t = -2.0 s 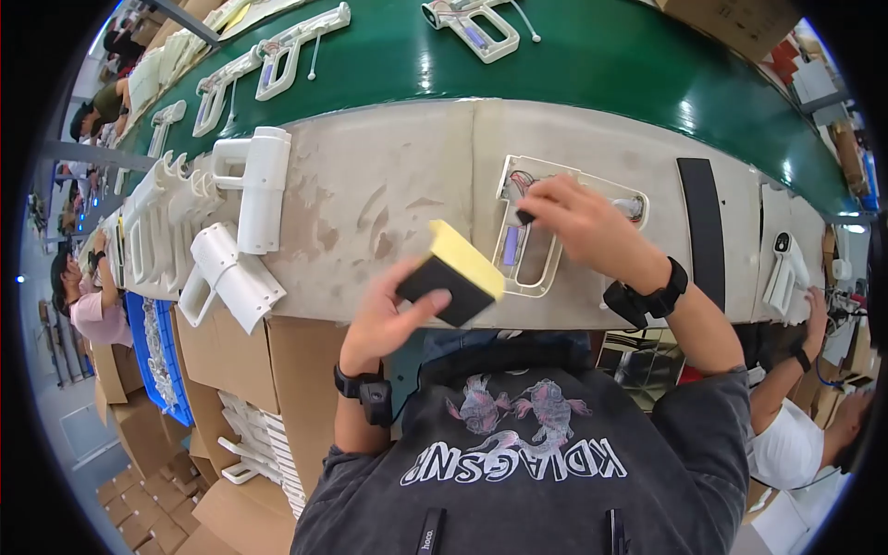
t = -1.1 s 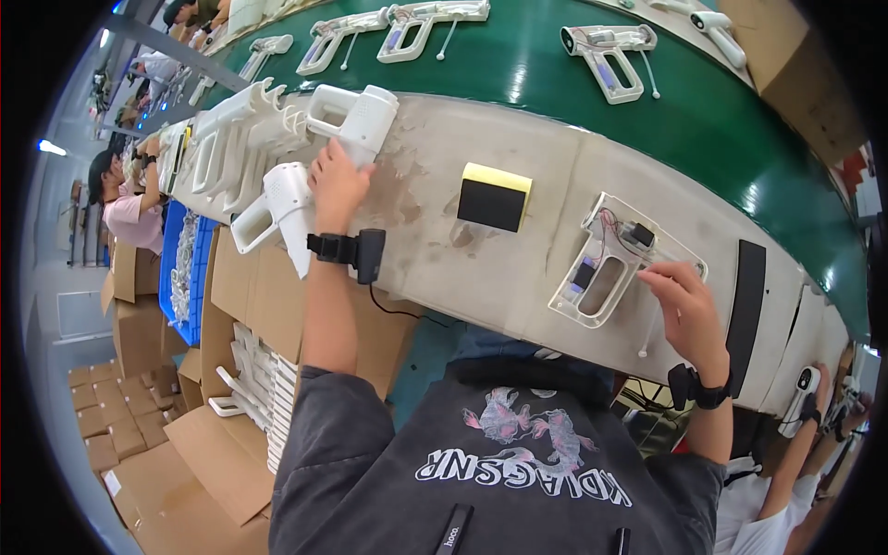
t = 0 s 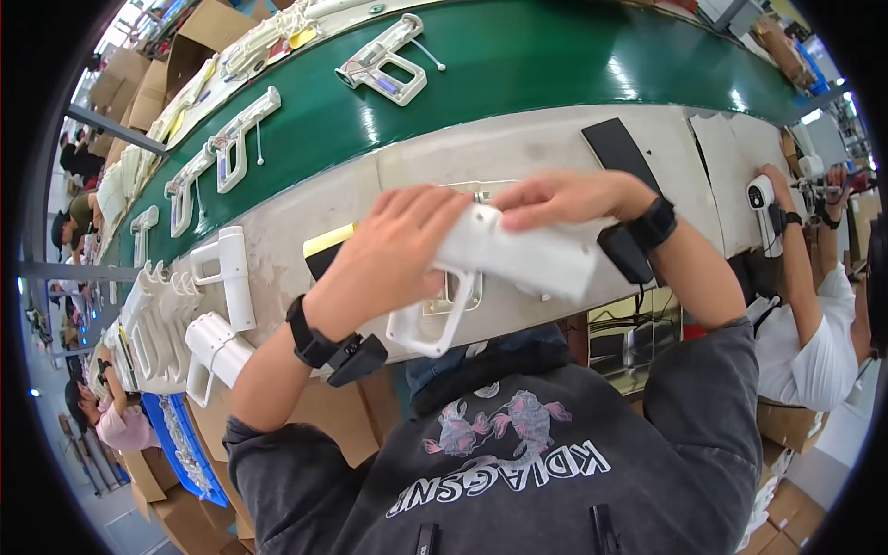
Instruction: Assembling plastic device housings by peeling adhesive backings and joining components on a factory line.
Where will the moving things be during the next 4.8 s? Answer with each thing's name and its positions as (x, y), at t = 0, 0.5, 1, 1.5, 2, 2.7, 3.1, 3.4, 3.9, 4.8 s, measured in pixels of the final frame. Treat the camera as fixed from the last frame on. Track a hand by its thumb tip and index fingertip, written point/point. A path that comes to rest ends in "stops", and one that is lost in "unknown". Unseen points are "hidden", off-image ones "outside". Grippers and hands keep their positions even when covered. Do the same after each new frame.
black foam pad sheet with yellow backing: (326, 250) (326, 250) (326, 250) (326, 250) (326, 250) (326, 250) (326, 250) (326, 250) (317, 264) (361, 326)
open housing half with motor and wires: (383, 58) (383, 58) (383, 58) (383, 58) (383, 58) (412, 47) (418, 93) (438, 214) (426, 224) (426, 224)
white plastic housing cover: (486, 253) (475, 207) (478, 207) (481, 216) (576, 199) (724, 179) (722, 171) stops
left hand: (435, 268)/(469, 196) (439, 234)/(451, 171) (446, 242)/(458, 181) (454, 247)/(461, 184) (525, 196)/(525, 133) (449, 69)/(379, 64) (421, 143)/(357, 113) (456, 276)/(386, 231) (332, 268)/(304, 255) (387, 338)/(328, 291)
right hand: (510, 243)/(490, 236) (547, 219)/(529, 168) (553, 227)/(532, 178) (548, 219)/(526, 171) (650, 196)/(639, 175) (733, 224)/(736, 237) (705, 229)/(713, 220) (556, 229)/(552, 214) (463, 286)/(451, 281) (410, 326)/(389, 308)

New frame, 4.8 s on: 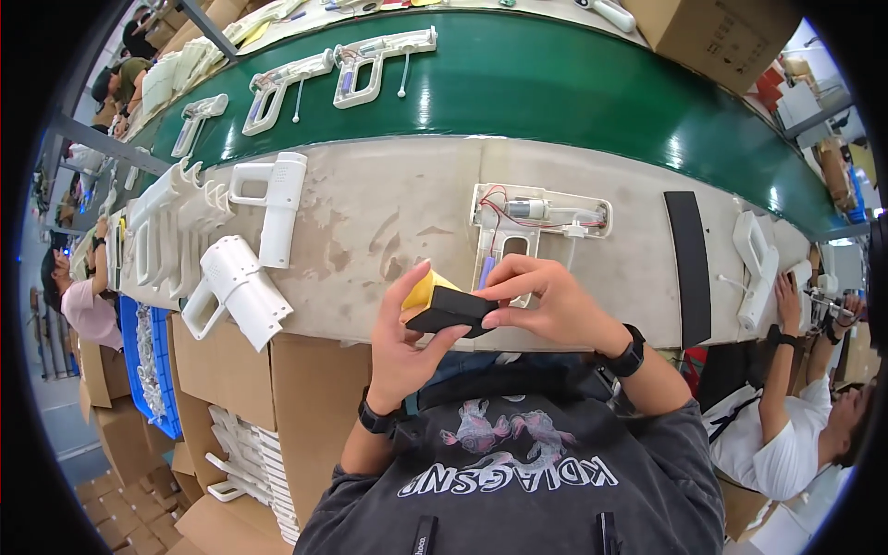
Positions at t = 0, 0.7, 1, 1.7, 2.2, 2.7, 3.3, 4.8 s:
black foam pad sheet with yellow backing: (447, 305) (417, 285) (435, 277) (450, 309) (396, 287) (426, 206) stops
white plastic housing cover: (240, 287) (240, 287) (240, 287) (240, 287) (240, 287) (230, 286) (362, 218) (540, 218)
small black foam pad: hidden hidden hidden (513, 247) (492, 275) (501, 270) hidden hidden
left hand: (459, 325)/(415, 258) (416, 299)/(396, 275) (438, 287)/(428, 270) (431, 333)/(426, 304) (382, 282)/(374, 259) (297, 260)/(236, 257) (426, 290)/(331, 251) (502, 239)/(530, 183)
right hand: (492, 319)/(477, 296) (528, 211)/(521, 191) (519, 227)/(514, 196) (520, 265)/(503, 244) (511, 277)/(482, 270) (600, 266)/(583, 252) (497, 288)/(480, 228) (598, 239)/(591, 191)

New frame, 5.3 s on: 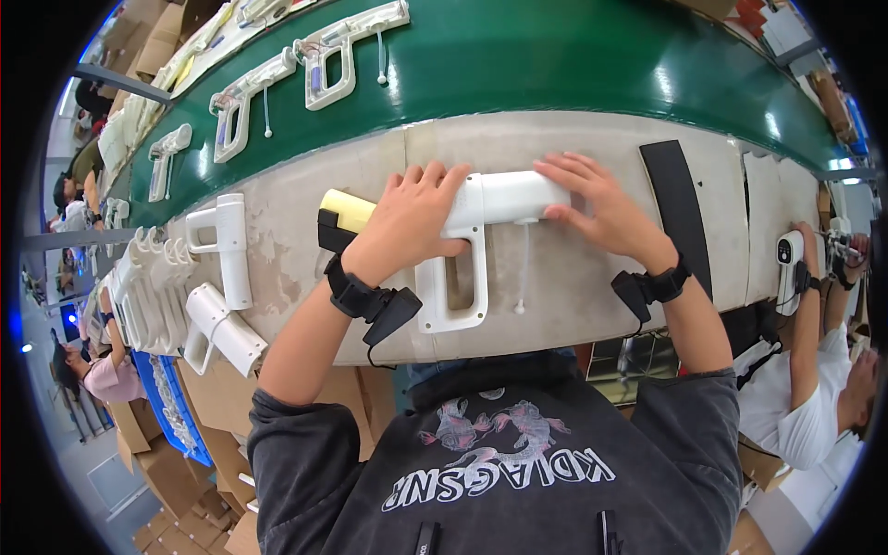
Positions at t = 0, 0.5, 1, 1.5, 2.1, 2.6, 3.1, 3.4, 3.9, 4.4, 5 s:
black foam pad sheet with yellow backing: (343, 221) (343, 221) (343, 221) (343, 221) (343, 221) (343, 221) (343, 221) (352, 226) (343, 342) (374, 325) (370, 319)
open housing half with motor and wires: (341, 47) (341, 47) (341, 47) (341, 47) (371, 36) (444, 115) (460, 238) stops
white plastic housing cover: (475, 212) (516, 244) (739, 179) (757, 193) (760, 204) stops
small black foam pad: hidden hidden hidden hidden hidden hidden hidden hidden (371, 317) (473, 207) (455, 218)
left hand: (453, 239)/(469, 170) (477, 262)/(509, 191) (382, 190)/(371, 147) (358, 209)/(314, 182) (386, 63)/(329, 50) (425, 194)/(361, 140) (463, 298)/(386, 262) (358, 236)/(316, 222) (392, 346)/(369, 323) (399, 336)/(387, 309) (382, 322)/(375, 296)
right hand: (552, 214)/(538, 164) (585, 247)/(575, 207) (764, 241)/(757, 231) (765, 245)/(761, 254) (623, 320)/(621, 311) (603, 300)/(598, 292) (562, 316)/(555, 309) (536, 318)/(527, 311) (376, 335)/(360, 302) (473, 218)/(467, 191) (487, 230)/(478, 214)

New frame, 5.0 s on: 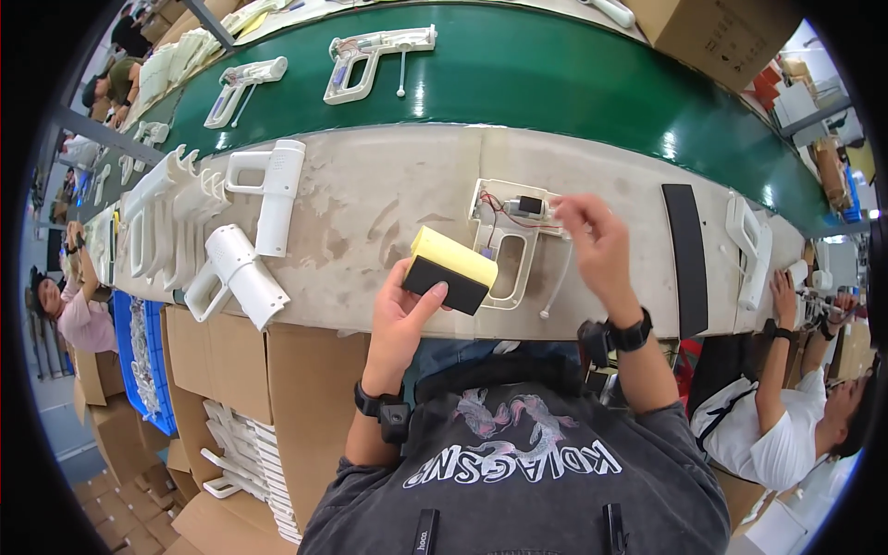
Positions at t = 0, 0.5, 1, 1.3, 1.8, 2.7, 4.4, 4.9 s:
black foam pad sheet with yellow backing: (450, 271) (460, 280) (438, 296) (422, 297) (421, 297) (402, 283) (420, 191) (420, 191)
white plastic housing cover: (241, 275) (241, 275) (241, 275) (241, 275) (241, 275) (241, 275) (453, 151) (555, 241)
left hand: (444, 285)/(438, 262) (470, 294)/(457, 268) (435, 300)/(424, 286) (425, 304)/(416, 291) (443, 322)/(414, 282) (409, 311)/(374, 262) (504, 277)/(427, 224) (540, 293)/(569, 258)
right hand: (553, 221)/(548, 207) (493, 300)/(489, 272) (475, 319)/(473, 297) (464, 323)/(460, 305) (463, 320)/(454, 302) (520, 266)/(483, 254) (511, 266)/(500, 221) (602, 274)/(581, 265)

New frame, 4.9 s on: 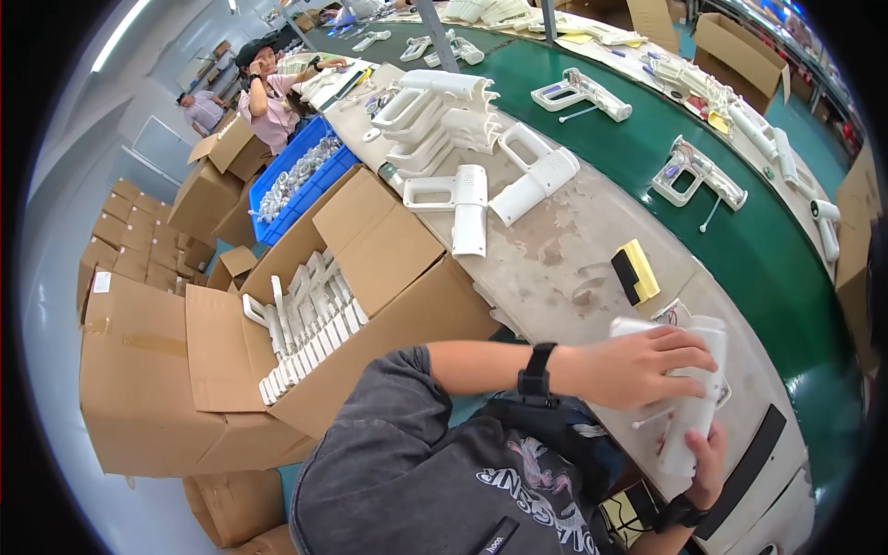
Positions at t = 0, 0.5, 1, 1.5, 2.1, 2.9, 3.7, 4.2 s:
open housing half with motor and wires: (697, 172) (697, 172) (697, 172) (697, 172) (697, 172) (697, 172) (716, 193) (716, 319)
white plastic housing cover: (691, 377) (650, 384) (688, 357) (692, 355) (687, 357) (686, 407) (774, 515) (788, 505)
left hand: (663, 400)/(702, 388) (607, 375)/(671, 357) (665, 351)/(707, 331) (665, 350)/(711, 329) (660, 359)/(704, 332) (657, 402)/(722, 372) (708, 217)/(683, 168) (678, 348)/(676, 284)
right hand: (697, 425)/(686, 411) (662, 448)/(687, 405) (700, 410)/(730, 383) (703, 408)/(734, 378) (699, 409)/(729, 377) (710, 447)/(724, 421) (750, 545)/(739, 550) (741, 458)/(760, 458)

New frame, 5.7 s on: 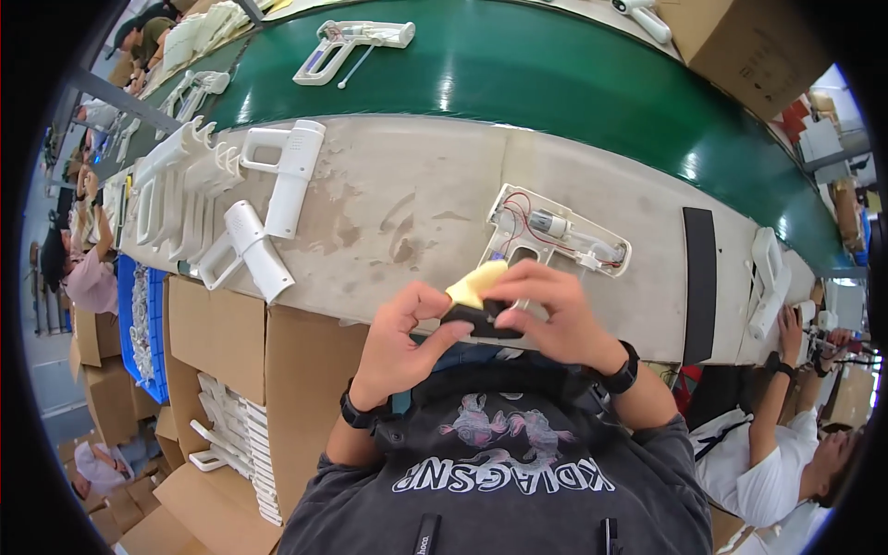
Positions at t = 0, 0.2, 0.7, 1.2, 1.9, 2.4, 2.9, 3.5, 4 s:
black foam pad sheet with yellow backing: (476, 301) (464, 285) (472, 267) (407, 262) (426, 175) stops
white plastic housing cover: (253, 250) (253, 250) (253, 250) (253, 250) (253, 250) (224, 254) (556, 245) (576, 227) (564, 237)
small black foam pad: (495, 307) (568, 209) (553, 222) (553, 222) (553, 222) (553, 222) hidden hidden hidden
small black foam pad: hidden hidden hidden (514, 271) (492, 269) (492, 269) (492, 269) (492, 269) hidden
left hand: (460, 325)/(450, 306) (439, 291)/(429, 272) (452, 268)/(449, 258) (379, 265)/(380, 257) (377, 228)/(358, 215) (254, 268)/(214, 272) (476, 382)/(483, 313) (513, 233)/(564, 176) (519, 245)/(564, 198)
right hand: (501, 312)/(491, 288) (565, 216)/(568, 197) (518, 283)/(522, 242) (519, 280)/(508, 260) (576, 264)/(550, 243) (594, 288)/(581, 270) (561, 295)/(546, 239) (617, 273)/(612, 218) (607, 280)/(622, 230)

